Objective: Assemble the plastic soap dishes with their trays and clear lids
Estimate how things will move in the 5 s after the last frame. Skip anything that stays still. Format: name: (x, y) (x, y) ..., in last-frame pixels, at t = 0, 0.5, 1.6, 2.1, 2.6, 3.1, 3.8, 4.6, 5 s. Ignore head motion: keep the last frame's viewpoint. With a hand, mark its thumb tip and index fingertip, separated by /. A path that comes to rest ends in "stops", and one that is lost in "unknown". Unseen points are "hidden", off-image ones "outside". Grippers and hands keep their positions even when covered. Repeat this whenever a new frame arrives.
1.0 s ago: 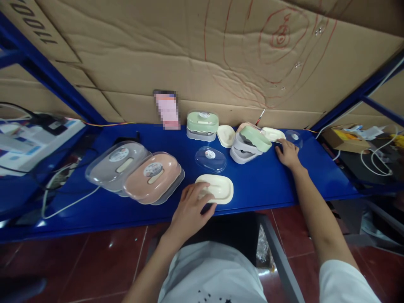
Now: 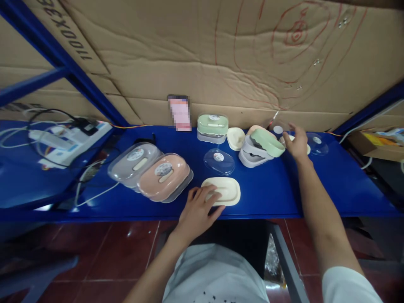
green soap dish: (268, 142) (268, 142) (222, 190) (223, 191) (223, 192) (219, 191) (215, 167) (187, 144) (187, 144)
clear plastic lid: (219, 160) (219, 160) (219, 160) (219, 160) (214, 157) (219, 187) (215, 163) (187, 142) (187, 142)
grey soap dish: (252, 159) (252, 159) (252, 159) (252, 159) (252, 159) (252, 159) (252, 159) (252, 159) (225, 179)
grey soap dish: (256, 150) (256, 150) (256, 150) (256, 150) (256, 150) (256, 150) (256, 150) (254, 147) (239, 171)
clear plastic lid: (279, 130) (271, 125) stops
left hand: (220, 205)/(220, 197) (220, 204)/(220, 197) (219, 207)/(215, 179) (220, 208)/(222, 189) (219, 207)/(213, 180) (216, 207)/(200, 170) (210, 197)/(207, 177) (215, 201)/(219, 192) (218, 203)/(220, 184)
right hand: (281, 131)/(285, 124) (282, 131)/(272, 130) (231, 205)/(220, 196) (230, 209)/(220, 200) (210, 169)/(212, 153) (231, 206)/(218, 189) (221, 180)/(216, 163) (254, 157)/(255, 143) (246, 187)/(242, 173)

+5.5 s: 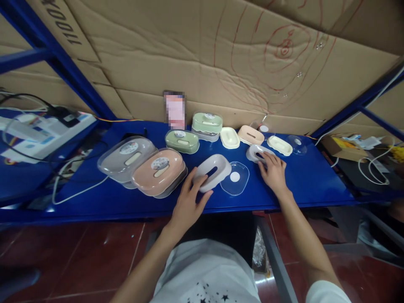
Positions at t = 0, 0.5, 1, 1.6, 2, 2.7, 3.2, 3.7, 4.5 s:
grey soap dish: (212, 173) (210, 171) (213, 157) (228, 160) (219, 176) (216, 176) (216, 175) (219, 179) (217, 183)
cream soap tray: (230, 137) (230, 140) (237, 161) (237, 161) (229, 177) (222, 177) (218, 174) (219, 177) hidden
clear plastic lid: (235, 178) (235, 178) (233, 181) (258, 173) (260, 174) (260, 174) (260, 174) (251, 174) (217, 179)
left hand: (209, 191)/(207, 177) (205, 189)/(203, 176) (211, 174)/(213, 163) (222, 173)/(224, 166) (211, 192)/(215, 186) (207, 188)/(209, 174) (208, 188)/(209, 173) (209, 191)/(209, 170) (212, 195)/(210, 169)
right hand: (260, 161)/(259, 153) (229, 149)/(230, 148) (236, 182)/(229, 170) (257, 184)/(254, 169) (231, 192)/(219, 184) (267, 160)/(262, 156) (267, 160)/(264, 156) (268, 169)/(261, 166) (212, 168)/(211, 169)

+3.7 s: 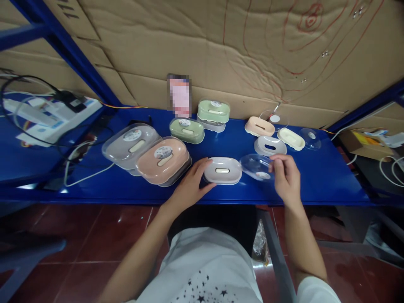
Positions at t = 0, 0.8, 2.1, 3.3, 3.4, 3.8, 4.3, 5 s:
grey soap dish: (223, 171) (221, 175) (220, 138) stops
grey soap dish: (270, 147) (270, 147) (270, 147) (270, 147) (294, 168) (285, 177) (287, 171) (287, 171)
clear plastic lid: (258, 167) (222, 171) (220, 135) stops
peach soap dish: (259, 127) (259, 127) (257, 126) (223, 163) (224, 164) (242, 161) (235, 174) (227, 174)
cream soap tray: hidden hidden hidden (257, 145) (256, 153) (246, 175) (236, 176) (227, 175)
clear plastic lid: (271, 117) (271, 117) (271, 117) (271, 117) (271, 117) (271, 117) (271, 117) (269, 128)
left hand: (212, 183)/(213, 161) (216, 187)/(214, 161) (211, 181)/(214, 161) (209, 180)/(213, 170) (211, 179)/(215, 169) (234, 174)/(238, 168) (227, 187)/(227, 180) (217, 187)/(218, 179)
right hand: (277, 164)/(269, 160) (217, 159)/(215, 160) (254, 132)/(254, 124) (263, 157)/(258, 153) (266, 164)/(258, 160) (269, 172)/(265, 164) (245, 191)/(238, 179) (266, 134)/(265, 134)

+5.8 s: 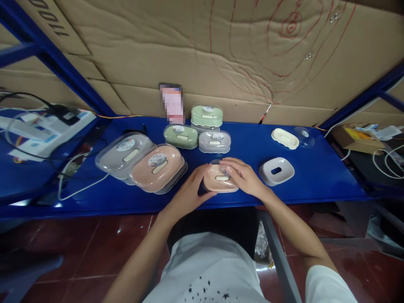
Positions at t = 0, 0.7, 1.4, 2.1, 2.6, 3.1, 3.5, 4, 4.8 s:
grey soap dish: (276, 171) (276, 171) (276, 171) (276, 171) (276, 171) (280, 179) (278, 170) (236, 160) (225, 167)
peach soap dish: (220, 178) (219, 181) (230, 171) (236, 131) stops
clear plastic lid: (222, 172) (217, 178) (230, 169) (236, 129) stops
cream soap tray: (285, 138) (285, 138) (285, 138) (285, 138) (259, 150) (238, 162) (238, 162) (238, 162) (225, 170)
left hand: (214, 192)/(212, 166) (214, 194)/(211, 166) (212, 190)/(211, 166) (210, 187)/(215, 172) (211, 187)/(216, 171) (211, 187)/(218, 171) (211, 187)/(217, 172) (211, 187)/(216, 171) (217, 183)/(222, 175)
right hand: (227, 169)/(218, 164) (223, 196)/(211, 173) (229, 187)/(225, 164) (253, 129)/(256, 118) (253, 165)/(248, 154) (287, 180)/(278, 167) (285, 159)/(282, 154) (244, 149)/(241, 148) (284, 140)/(296, 133)

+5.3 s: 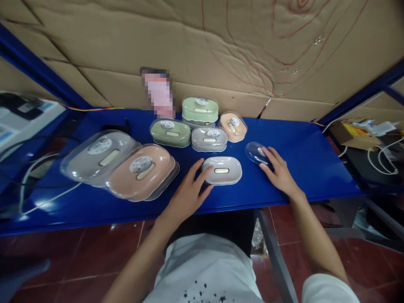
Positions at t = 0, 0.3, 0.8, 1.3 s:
grey soap dish: (222, 171) (223, 173) (219, 181) (225, 174)
clear plastic lid: (258, 153) (221, 169) (221, 174) (229, 169)
right hand: (261, 164)/(262, 147) (226, 184)/(219, 163) (228, 190)/(219, 170) (238, 185)/(232, 166)

